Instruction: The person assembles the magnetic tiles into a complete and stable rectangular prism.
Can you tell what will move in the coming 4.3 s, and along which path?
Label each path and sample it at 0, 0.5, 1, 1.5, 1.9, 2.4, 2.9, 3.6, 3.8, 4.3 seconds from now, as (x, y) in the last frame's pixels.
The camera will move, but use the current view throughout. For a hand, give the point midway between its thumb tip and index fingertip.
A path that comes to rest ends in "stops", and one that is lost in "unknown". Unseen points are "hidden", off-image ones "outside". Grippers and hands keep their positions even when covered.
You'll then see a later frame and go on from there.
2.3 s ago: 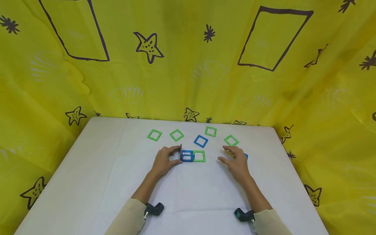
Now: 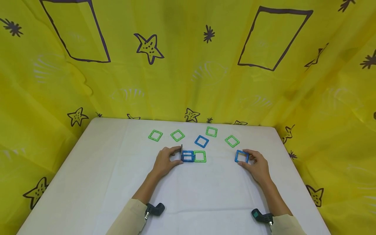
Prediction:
blue square magnetic tile: (241, 157) (240, 155) (237, 157) (232, 156) (227, 155) (218, 155) (212, 156) (205, 157) (203, 157) (200, 158)
right hand: (245, 157) (246, 155) (245, 156) (239, 156) (234, 155) (225, 154) (218, 155) (212, 156) (210, 156) (208, 157)

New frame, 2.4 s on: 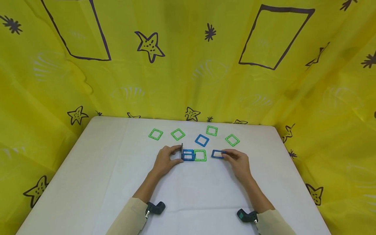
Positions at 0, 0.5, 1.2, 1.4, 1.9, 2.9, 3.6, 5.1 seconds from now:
blue square magnetic tile: (219, 154) (212, 154) (205, 156) (204, 156) (201, 157) (200, 158) (195, 164) (187, 167)
right hand: (225, 153) (218, 154) (213, 154) (211, 154) (209, 156) (208, 160) (200, 171) (212, 155)

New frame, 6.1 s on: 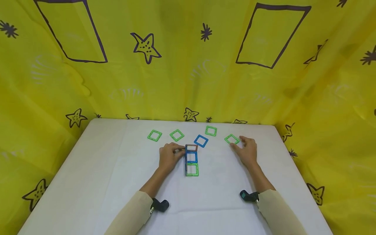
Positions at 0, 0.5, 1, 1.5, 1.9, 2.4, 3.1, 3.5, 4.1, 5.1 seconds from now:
green square magnetic tile: (232, 140) (232, 140) (232, 141) (230, 143) (224, 145) (216, 149) (208, 153) (204, 154) (199, 155) (197, 154)
right hand: (240, 140) (239, 142) (239, 142) (235, 146) (227, 149) (219, 153) (210, 158) (206, 160) (201, 161) (200, 160)

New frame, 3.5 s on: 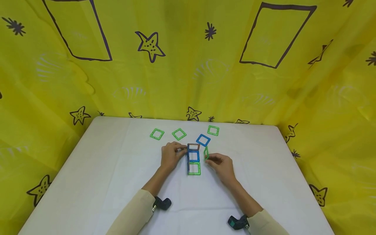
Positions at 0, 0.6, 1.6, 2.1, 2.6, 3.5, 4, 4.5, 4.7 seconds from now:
right hand: (209, 159) (204, 160) (203, 159) (203, 160) (202, 159) (207, 155) (211, 147) (211, 142) (211, 141)

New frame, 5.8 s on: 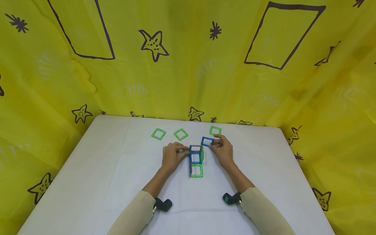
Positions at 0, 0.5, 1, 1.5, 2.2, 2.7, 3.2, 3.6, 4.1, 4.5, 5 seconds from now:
blue square magnetic tile: (207, 142) (211, 143) (213, 145) (214, 148) (211, 156) (211, 161) (206, 167) (204, 168) stops
right hand: (214, 141) (218, 144) (217, 149) (216, 155) (213, 163) (213, 169) (209, 175) (207, 176) stops

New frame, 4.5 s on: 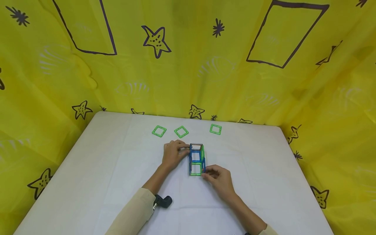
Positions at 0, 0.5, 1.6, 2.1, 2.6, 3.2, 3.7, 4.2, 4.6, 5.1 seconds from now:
blue square magnetic tile: (190, 168) (190, 168) (189, 168) (190, 169) (190, 168) (189, 168) (189, 168) (189, 168) (188, 167) (188, 160)
green square magnetic tile: (203, 153) (203, 153) (203, 153) (202, 154) (203, 153) (203, 153) (202, 153) (203, 153) (206, 157) (207, 163)
blue square magnetic tile: (204, 166) (204, 166) (203, 167) (202, 168) (202, 168) (202, 168) (202, 168) (202, 168) (200, 171) (194, 171)
left hand: (192, 149) (192, 149) (192, 149) (192, 149) (192, 149) (192, 148) (189, 146) (173, 135) (163, 131) (161, 132)
right hand: (205, 174) (206, 174) (206, 175) (206, 176) (206, 176) (210, 164) (206, 151) (207, 152) (210, 155) (213, 163)

